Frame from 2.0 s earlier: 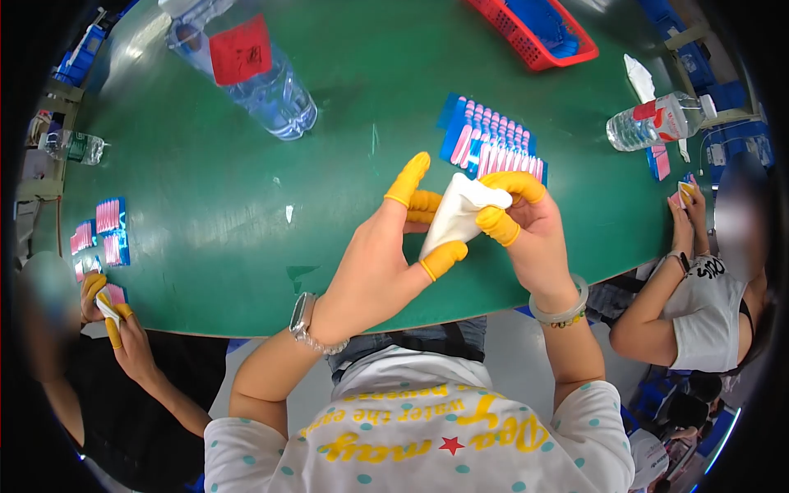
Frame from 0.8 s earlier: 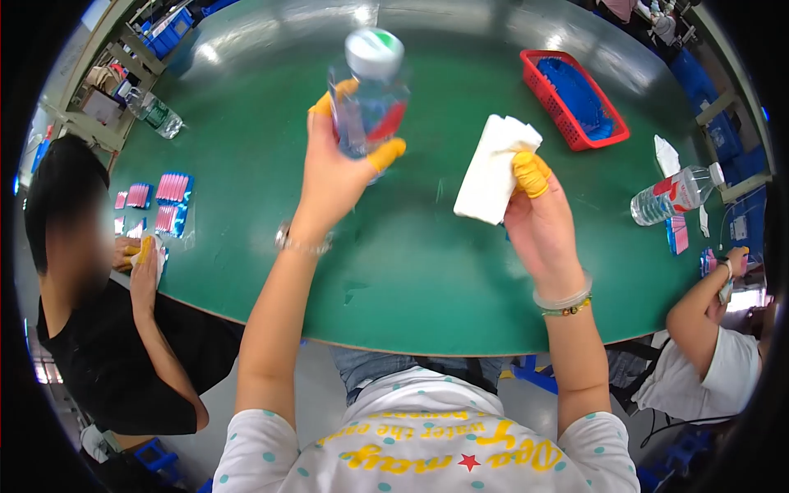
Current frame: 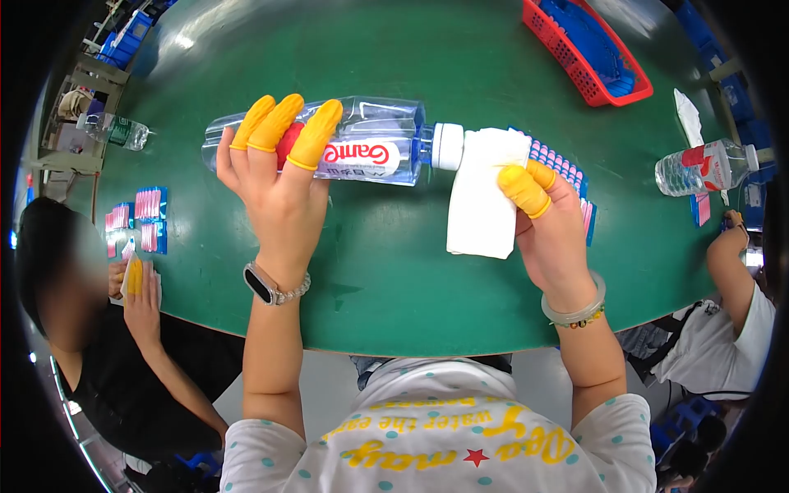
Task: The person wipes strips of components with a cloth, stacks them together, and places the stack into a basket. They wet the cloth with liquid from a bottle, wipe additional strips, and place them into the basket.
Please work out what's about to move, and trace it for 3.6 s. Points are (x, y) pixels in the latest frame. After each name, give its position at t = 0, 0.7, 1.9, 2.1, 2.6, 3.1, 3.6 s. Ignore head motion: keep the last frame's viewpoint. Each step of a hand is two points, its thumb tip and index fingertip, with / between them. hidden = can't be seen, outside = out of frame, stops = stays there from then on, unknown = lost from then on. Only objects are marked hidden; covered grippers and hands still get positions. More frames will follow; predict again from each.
white cloth: (485, 192) (476, 209) (497, 181) (496, 176) (513, 157) (617, 145) (601, 145)
large clear bottle with red label: (333, 142) (316, 150) (295, 182) (311, 169) (303, 44) (324, 47) (324, 47)
left hand: (315, 155)/(334, 112) (297, 148)/(314, 127) (269, 183)/(167, 182) (292, 162)/(311, 143) (349, 62)/(289, 23) outside/(305, 448) outside
right hand: (501, 173)/(485, 164) (494, 182)/(473, 175) (526, 164)/(502, 163) (532, 164)/(507, 160) (552, 154)/(519, 139) (636, 151)/(621, 130) (616, 147)/(602, 130)

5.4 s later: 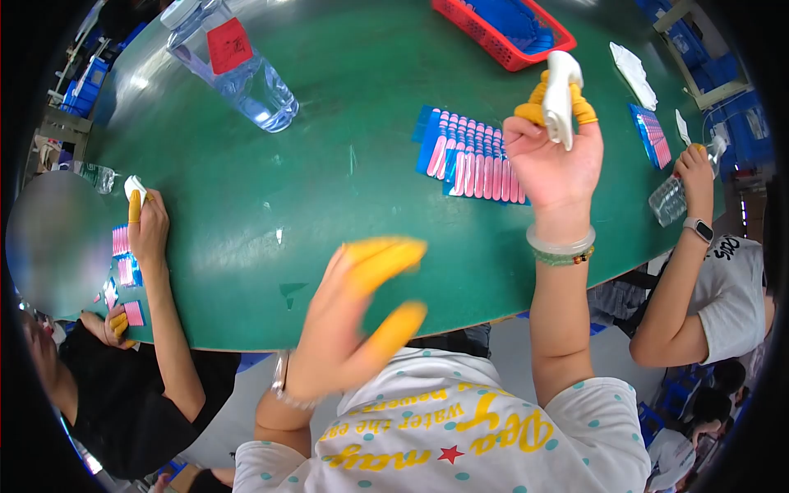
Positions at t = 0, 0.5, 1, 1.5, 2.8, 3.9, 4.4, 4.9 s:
white cloth: (560, 99) (559, 93) (595, 94) (552, 89) (400, 254) (455, 236) (451, 287) (513, 248)
blue strip of pink components: (486, 177) (477, 187) (468, 191) (447, 239) hidden (429, 247) (427, 245) (348, 210)
left hand: (376, 324)/(389, 275) (470, 237)/(476, 194) (490, 211)/(498, 148) (432, 311)/(435, 259) (411, 318)/(430, 293) (414, 325)/(439, 290) (417, 333)/(420, 277) (377, 291)/(339, 230)
right hand: (574, 94)/(555, 80) (569, 88)/(556, 71) (608, 92)/(593, 72) (567, 84)/(540, 67) (405, 248)/(415, 229) (454, 245)/(463, 230) (456, 287)/(463, 267) (512, 241)/(527, 228)

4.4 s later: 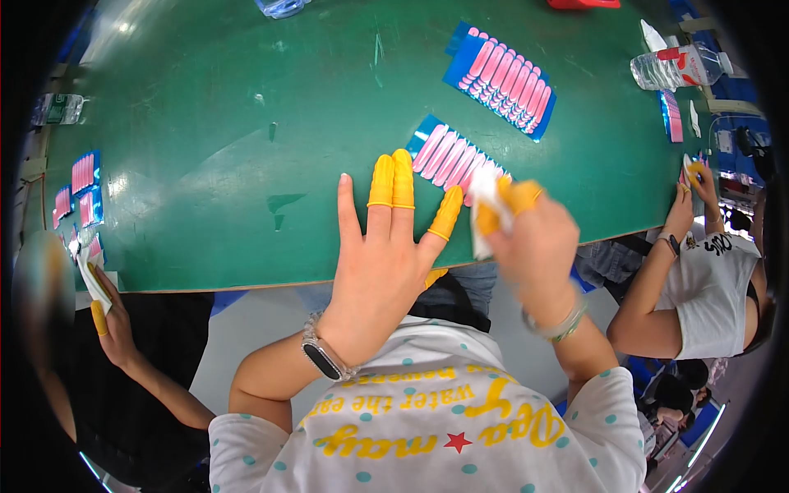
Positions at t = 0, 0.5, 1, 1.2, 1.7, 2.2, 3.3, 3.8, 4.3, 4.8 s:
white cloth: (486, 210) (554, 175) (568, 175) (565, 173) (438, 172) (444, 176) (508, 157) (507, 193) (542, 187) (550, 185)
blue strip of pink components: (454, 160) (365, 107) (362, 104) (362, 104) (362, 104) (362, 104) (362, 104) (362, 104) (362, 104) hidden
blue strip of pink components: (503, 81) (503, 81) (514, 99) (491, 175) (454, 135) (450, 132) (469, 172) (469, 167) (482, 173) (359, 103)
left hand: (435, 265)/(452, 193) (399, 206)/(357, 124) (513, 193)/(501, 125) (482, 260)/(479, 193) (454, 263)/(476, 229) (453, 257)/(461, 243) (446, 257)/(482, 216) (437, 249)/(462, 200) (457, 267)/(473, 201) (411, 201)/(382, 130)
right hand: (489, 211)/(504, 187) (556, 167)/(570, 157) (577, 169)/(584, 158) (577, 166)/(584, 153) (454, 181)/(462, 149) (452, 160)/(462, 134) (502, 163)/(516, 147) (503, 208)/(520, 188) (539, 184)/(558, 171) (551, 182)/(564, 166)

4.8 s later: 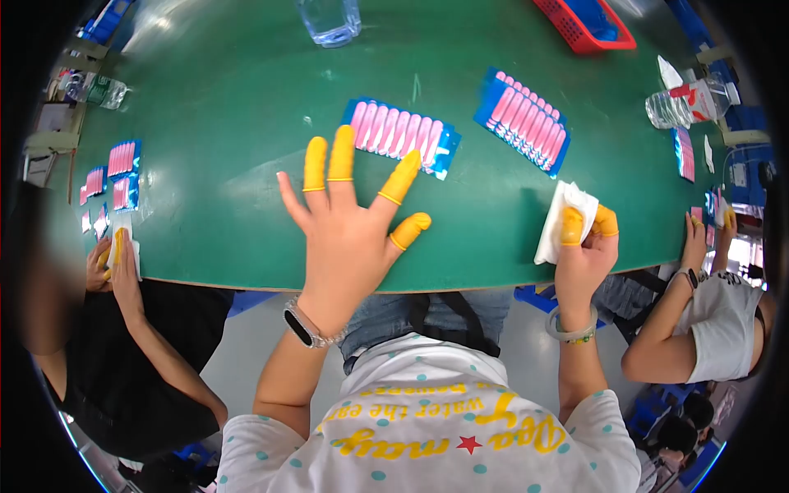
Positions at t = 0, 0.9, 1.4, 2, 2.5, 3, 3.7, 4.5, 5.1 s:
white cloth: (562, 219) (501, 191) (487, 201) (505, 192) (480, 212) (514, 197) (533, 238) (550, 220) (566, 222)
blue strip of pink components: (523, 124) (490, 229) (476, 220) (490, 223) (473, 219) (491, 222) (492, 224) (399, 134) (398, 135)
blue strip of pink components: hidden (524, 127) (524, 127) (524, 127) (524, 127) (524, 127) (524, 127) (524, 127) (508, 191)
left hand: (437, 226)/(417, 162) (477, 304)/(498, 265) (475, 301)/(488, 266) (468, 302)/(502, 262) (459, 294)/(493, 268) (456, 289)/(486, 268) (457, 290)/(487, 244) (416, 213)/(378, 149) (503, 285)/(500, 216)
right hand: (563, 217)/(576, 203) (502, 204)/(509, 172) (485, 212)/(495, 190) (497, 210)/(505, 183) (482, 231)/(492, 206) (503, 223)/(516, 195) (514, 259)/(525, 233) (551, 212)/(562, 200) (568, 217)/(577, 202)

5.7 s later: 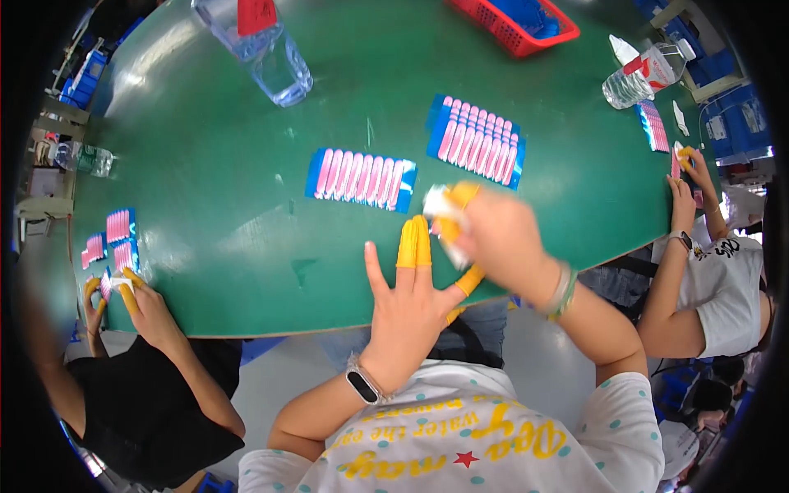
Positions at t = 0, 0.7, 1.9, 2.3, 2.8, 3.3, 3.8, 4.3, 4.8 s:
white cloth: (444, 222) (454, 195) (483, 233) (517, 226) (507, 272) (516, 240) (551, 225) (508, 206) (415, 235)
blue strip of pink components: (465, 222) (457, 235) (455, 222) (472, 226) (475, 226) (351, 179) stops
blue strip of pink components: (477, 150) (477, 150) (477, 150) (477, 150) (477, 150) (477, 150) (488, 139) (453, 241) (411, 203)
left hand: (455, 303)/(477, 262) (445, 296)/(477, 265) (441, 304)/(459, 251) (443, 301)/(474, 256) (444, 299)/(477, 256) (394, 257)/(355, 202) (517, 256)/(510, 197) (467, 326)/(470, 268) (452, 317)/(458, 273)
right hand: (447, 229)/(452, 208) (449, 214)/(456, 188) (485, 243)/(490, 218) (509, 238)/(523, 216) (504, 274)/(517, 253) (514, 242)/(527, 224) (550, 224)/(561, 209) (507, 212)/(514, 180) (428, 233)/(432, 207)

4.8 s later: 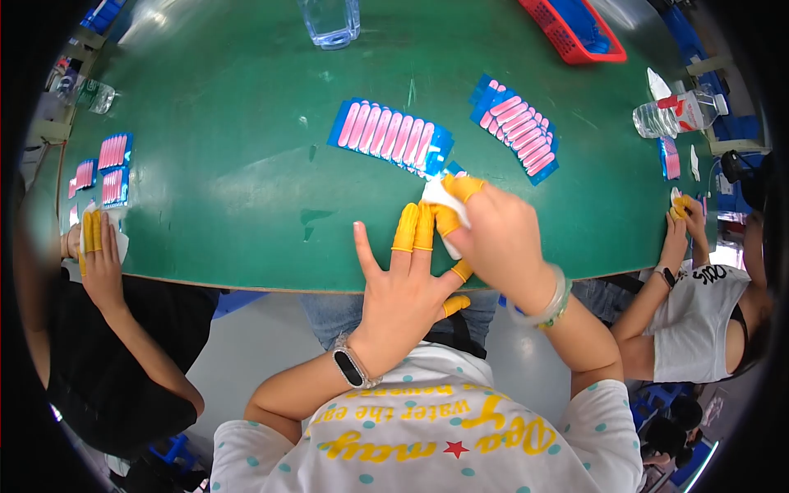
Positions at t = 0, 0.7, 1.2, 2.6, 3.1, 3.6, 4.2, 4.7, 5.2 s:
white cloth: (441, 207) (512, 183) (486, 199) (481, 216) (498, 207) (506, 198) (495, 216) (499, 216) (557, 223)
blue strip of pink components: (455, 171) (498, 220) (472, 204) (489, 183) (478, 213) (492, 223) (490, 222) (488, 221) (501, 218)
left hand: (458, 299)/(475, 255) (463, 294)/(499, 254) (461, 286)/(493, 259) (455, 287)/(497, 260) stops
right hand: (455, 208)/(465, 182) (515, 179)/(516, 152) (484, 208)/(492, 182) (490, 215)/(503, 192) (496, 200)/(503, 184) (502, 195)/(504, 178) (503, 208)/(505, 189) (504, 210)/(509, 198) (563, 206)/(560, 189)

